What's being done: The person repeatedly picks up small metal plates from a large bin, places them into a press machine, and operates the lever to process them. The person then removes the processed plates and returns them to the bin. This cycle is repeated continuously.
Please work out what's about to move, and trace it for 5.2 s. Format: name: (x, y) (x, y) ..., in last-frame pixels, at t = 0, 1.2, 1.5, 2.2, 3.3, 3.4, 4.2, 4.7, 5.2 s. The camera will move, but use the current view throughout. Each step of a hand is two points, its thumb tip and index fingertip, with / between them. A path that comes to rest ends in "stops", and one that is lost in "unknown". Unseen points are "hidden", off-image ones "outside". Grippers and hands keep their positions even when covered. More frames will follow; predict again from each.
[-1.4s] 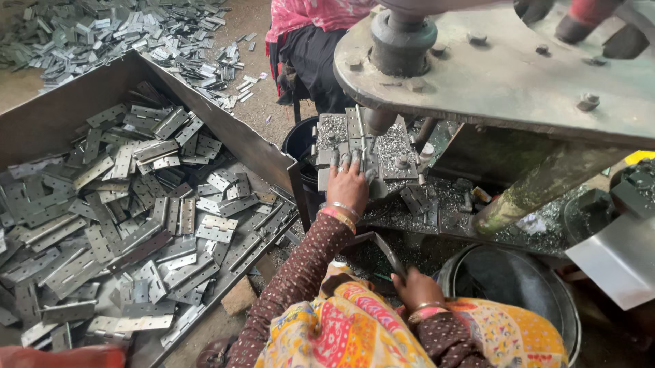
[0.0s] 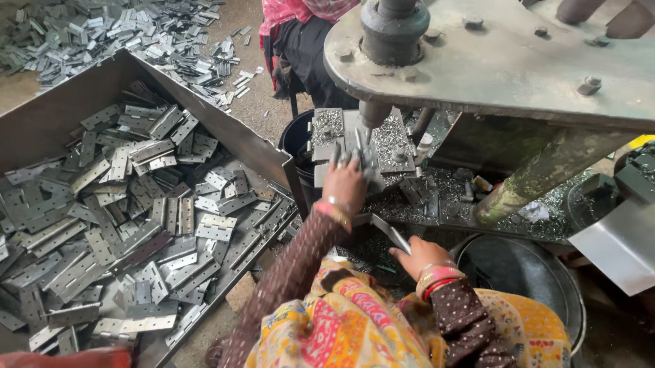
bent metal press lever: (390, 233) (390, 236) (387, 241) (387, 230) (389, 233) (391, 231) (384, 244) (397, 245) (394, 251)
steel hinge plate: (353, 158) (361, 165) (359, 160) (357, 155) (356, 142) (357, 140) (348, 134) (359, 131) (359, 131)
brownish steel hinge plate: hidden hidden hidden hidden hidden hidden hidden (210, 220) (246, 180)
left hand: (361, 182)/(369, 175) (372, 186)/(357, 174) (365, 182)/(355, 168) (362, 176)/(353, 173) (362, 167)/(366, 158) (360, 165)/(363, 158) (358, 175)/(361, 168) (236, 220)/(207, 213) (224, 187)/(205, 178)
right hand: (393, 253)/(413, 255) (393, 258)/(413, 260) (391, 264)/(409, 266) (391, 253)/(408, 250) (394, 256)/(411, 254) (393, 254)/(411, 253) (391, 274)/(410, 278) (398, 266)/(417, 271) (394, 271)/(414, 275)

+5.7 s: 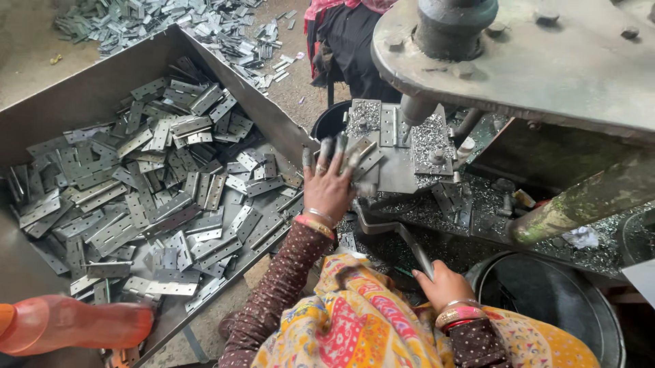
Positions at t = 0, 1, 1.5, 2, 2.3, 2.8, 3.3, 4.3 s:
bent metal press lever: (416, 248) (416, 247) (419, 235) (415, 244) (413, 256) (419, 250) (414, 249) (417, 244)
steel hinge plate: (395, 126) (395, 126) (395, 126) (395, 126) (397, 125) (398, 110) (396, 108) hidden
brownish steel hinge plate: (359, 153) (374, 165) (397, 165) (396, 161) (397, 162) (398, 145) (395, 142) (394, 121)
left hand: (362, 187)/(357, 148) (389, 208)/(391, 173) (404, 189)/(392, 172) (395, 184)/(391, 170) (400, 181)/(392, 166) (406, 165)/(395, 168) (402, 172)/(400, 171) (403, 152)/(393, 157)
right hand: (416, 271)/(434, 276) (416, 269)/(436, 272) (419, 256)/(442, 259) (420, 268)/(439, 268) (418, 279)/(433, 280) (420, 268)/(438, 272) (417, 272)/(432, 272) (415, 267)/(434, 270)

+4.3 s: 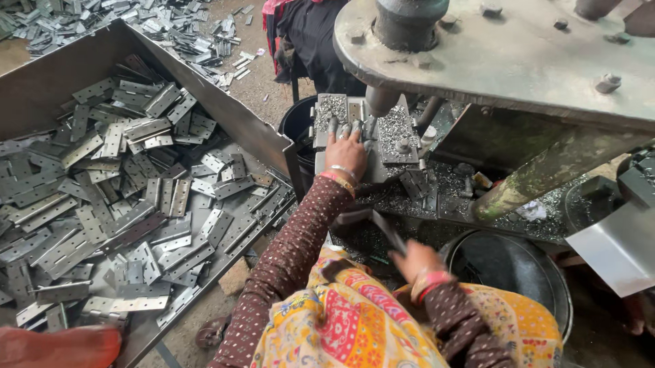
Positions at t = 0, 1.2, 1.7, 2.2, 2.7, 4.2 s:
steel hinge plate: hidden (353, 157) (365, 152) (366, 154) (363, 154) (361, 116)
left hand: (369, 144)/(360, 149) (350, 170)/(346, 153) (376, 178)/(363, 172) (369, 178)/(361, 170) (366, 174)/(360, 172) (366, 147)/(364, 143)

